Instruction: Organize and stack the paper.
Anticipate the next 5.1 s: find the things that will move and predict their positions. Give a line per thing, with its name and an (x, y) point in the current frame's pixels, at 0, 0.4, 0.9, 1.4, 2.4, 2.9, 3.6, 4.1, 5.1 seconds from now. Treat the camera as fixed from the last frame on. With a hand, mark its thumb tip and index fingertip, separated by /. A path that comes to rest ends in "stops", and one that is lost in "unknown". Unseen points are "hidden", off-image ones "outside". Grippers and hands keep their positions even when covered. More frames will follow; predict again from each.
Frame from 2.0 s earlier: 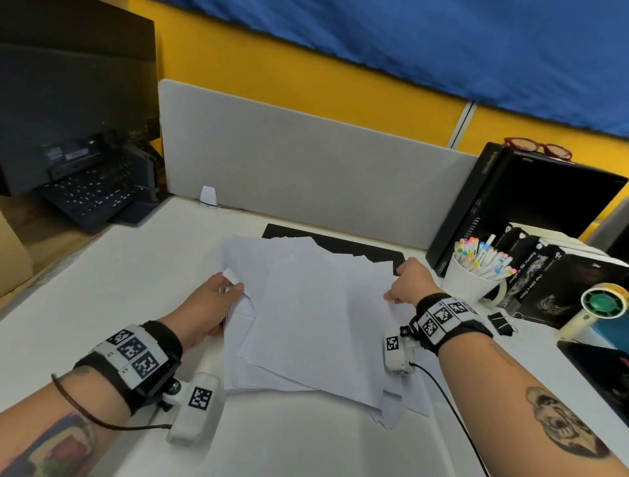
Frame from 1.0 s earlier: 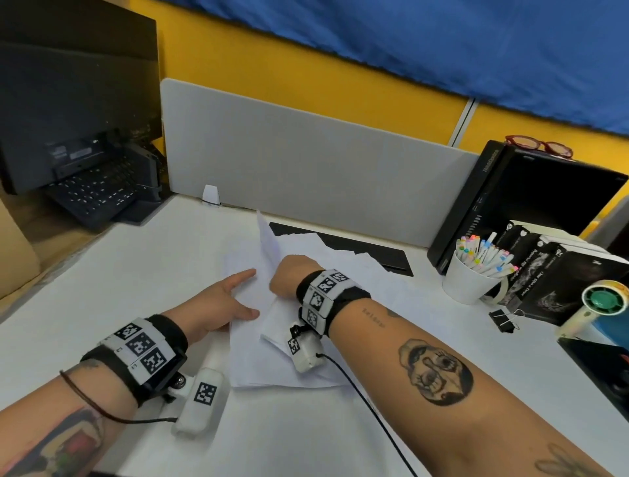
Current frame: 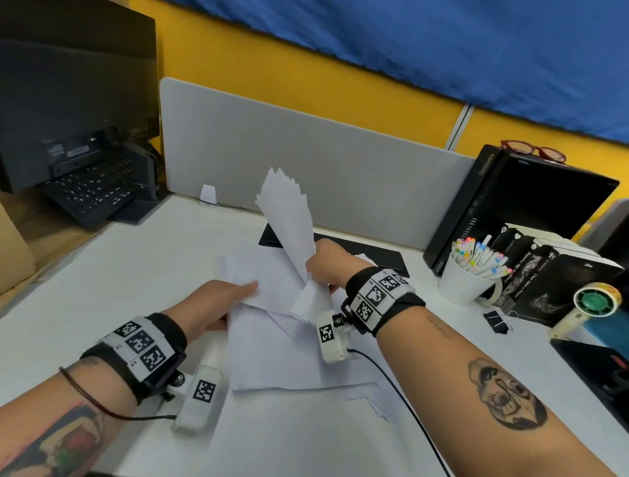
stack of white paper sheets: (290, 310) (292, 313) (293, 306) (304, 304) (305, 325) (304, 327) (304, 323) (307, 327) (296, 315)
left hand: (259, 277)/(257, 299) (247, 267)/(241, 286) (248, 337)/(241, 275) (263, 271)/(263, 307) (250, 314)/(253, 307) (260, 320)/(261, 310) (243, 306)/(246, 306) (238, 260)/(247, 296) (263, 303)/(257, 280)
right hand: (316, 267)/(308, 268) (294, 279)/(313, 284) (319, 256)/(315, 253) (328, 266)/(332, 262) (374, 292)/(361, 270) (362, 300)/(378, 280) (377, 306)/(384, 281) (374, 308)/(375, 289) (335, 306)/(341, 288)

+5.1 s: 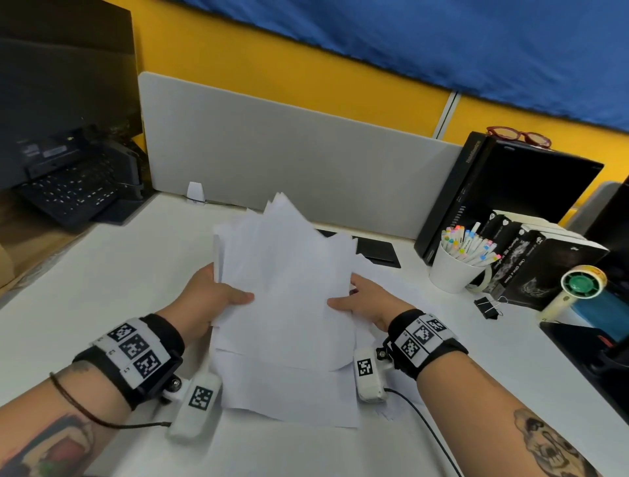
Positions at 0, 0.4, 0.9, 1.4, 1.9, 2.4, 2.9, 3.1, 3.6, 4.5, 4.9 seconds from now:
stack of white paper sheets: (287, 310) (297, 244) (302, 186) (290, 230) (284, 232) (282, 244) (281, 249) (281, 251) (277, 264) (275, 288) (278, 319)
left hand: (252, 299)/(247, 276) (253, 269)/(253, 224) (262, 205)/(248, 146) (227, 190)/(201, 136) (156, 136)/(218, 128) (235, 189)/(232, 78) (244, 183)/(250, 94) (243, 171)/(234, 61) (219, 199)/(256, 138) (256, 275)/(247, 266) (231, 313)/(220, 308)
right hand: (326, 299)/(332, 281) (336, 260)/(333, 239) (328, 219)/(339, 191) (355, 188)/(352, 159) (400, 139)/(381, 125) (348, 187)/(362, 126) (328, 197)/(346, 165) (333, 193)/(346, 149) (333, 189)/(343, 163) (319, 291)/(331, 277) (395, 318)/(432, 313)

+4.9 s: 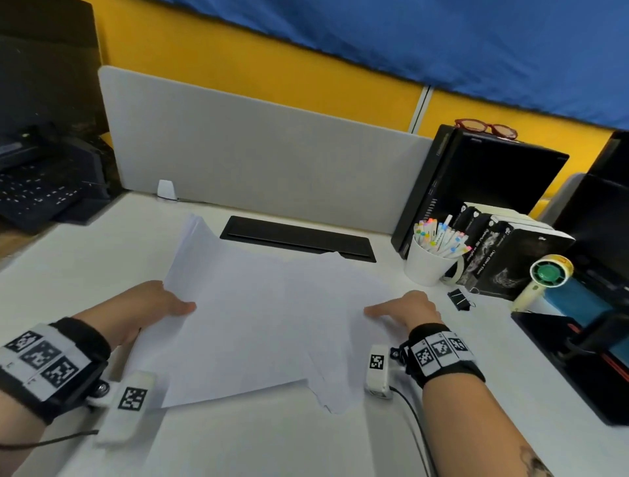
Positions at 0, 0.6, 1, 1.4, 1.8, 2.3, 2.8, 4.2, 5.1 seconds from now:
stack of white paper sheets: (246, 317) (254, 322) (237, 316) (285, 288) (266, 328) (265, 325) (266, 321) (242, 330) (258, 332)
left hand: (195, 312)/(185, 307) (193, 312)/(187, 310) (196, 316)/(195, 311) (213, 306)/(192, 259) (209, 278)/(210, 293) (207, 317)/(214, 311) (218, 318)/(217, 305) (212, 335)/(229, 318) (223, 310)/(221, 312)
right hand: (364, 312)/(404, 306) (349, 317)/(363, 295) (393, 244)/(413, 219) (341, 268)/(343, 249) (314, 307)/(333, 299) (341, 298)/(357, 300) (358, 285)/(378, 277) (208, 349)/(266, 331) (289, 295)/(304, 283)

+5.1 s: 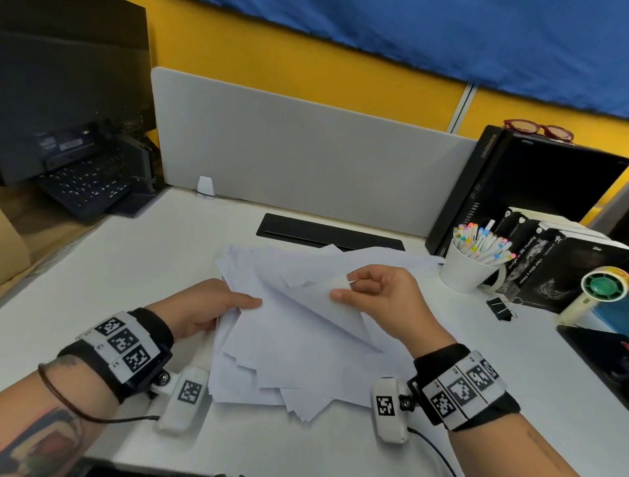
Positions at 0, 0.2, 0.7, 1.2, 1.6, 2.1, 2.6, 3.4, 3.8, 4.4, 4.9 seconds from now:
stack of white paper sheets: (300, 329) (295, 330) (285, 331) (287, 331) (299, 329) (303, 317) (298, 324) (298, 318) (295, 319) (302, 307) (292, 306)
left hand: (266, 306)/(262, 307) (261, 310)/(262, 305) (263, 327)/(269, 309) (263, 327)/(274, 311) (244, 302)/(262, 305) (256, 322)/(254, 313) (255, 309)/(252, 298) (263, 303)/(238, 265) (259, 306)/(255, 292) (250, 308)/(252, 307) (244, 277)/(248, 297)
right hand: (333, 294)/(346, 283) (309, 341)/(318, 314) (295, 324)/(320, 315) (312, 325)/(309, 326) (354, 334)/(323, 343) (346, 298)/(368, 284) (377, 295)/(390, 282) (441, 289)/(439, 279) (452, 271)/(467, 250) (379, 282)/(387, 262) (364, 308)/(367, 326)

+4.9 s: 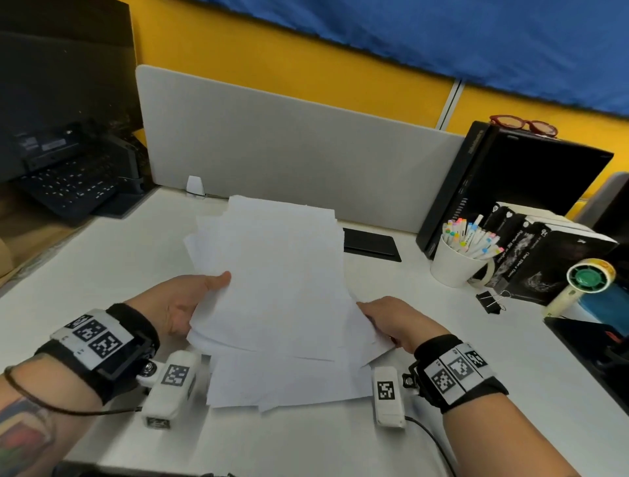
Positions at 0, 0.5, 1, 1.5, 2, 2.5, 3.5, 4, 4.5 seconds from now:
stack of white paper sheets: (283, 305) (294, 298) (334, 208) (334, 250) (335, 254) (332, 266) (329, 268) (329, 270) (332, 250)
left hand: (234, 277)/(239, 296) (253, 284)/(251, 255) (289, 229)/(289, 188) (307, 185)/(317, 113) (295, 188)/(326, 136) (291, 206)/(306, 168) (276, 205)/(280, 166) (290, 205)/(291, 165) (304, 241)/(297, 219)
right hand: (355, 304)/(358, 322) (342, 282)/(351, 290) (372, 229)/(383, 205) (408, 219)/(419, 145) (395, 219)/(404, 173) (395, 224)/(416, 201) (391, 229)/(409, 192) (385, 221)/(398, 182) (357, 250)/(375, 230)

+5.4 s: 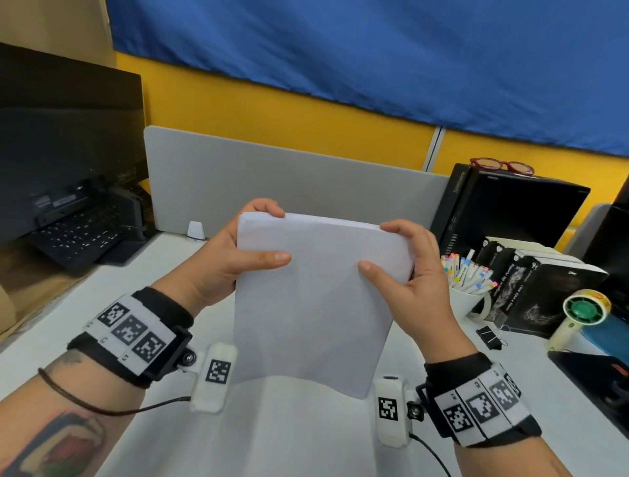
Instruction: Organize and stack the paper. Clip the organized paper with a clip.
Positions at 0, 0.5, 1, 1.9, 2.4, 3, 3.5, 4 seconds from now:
stack of white paper sheets: (314, 300) (314, 301) (313, 300) (300, 307) (326, 273) (328, 316) (331, 302) (327, 304)
left hand: (285, 258)/(280, 219) (277, 234)/(267, 209) (290, 264)/(297, 244) (289, 275)/(296, 254) (258, 276)/(253, 262) (282, 295)/(274, 270) (280, 278)/(257, 219) (283, 276)/(288, 241)
right hand: (364, 263)/(383, 231) (371, 260)/(397, 231) (374, 243)/(379, 226) (266, 250)/(282, 218) (369, 218)/(375, 216) (385, 302)/(387, 280) (385, 296)/(429, 252) (384, 286)/(387, 252)

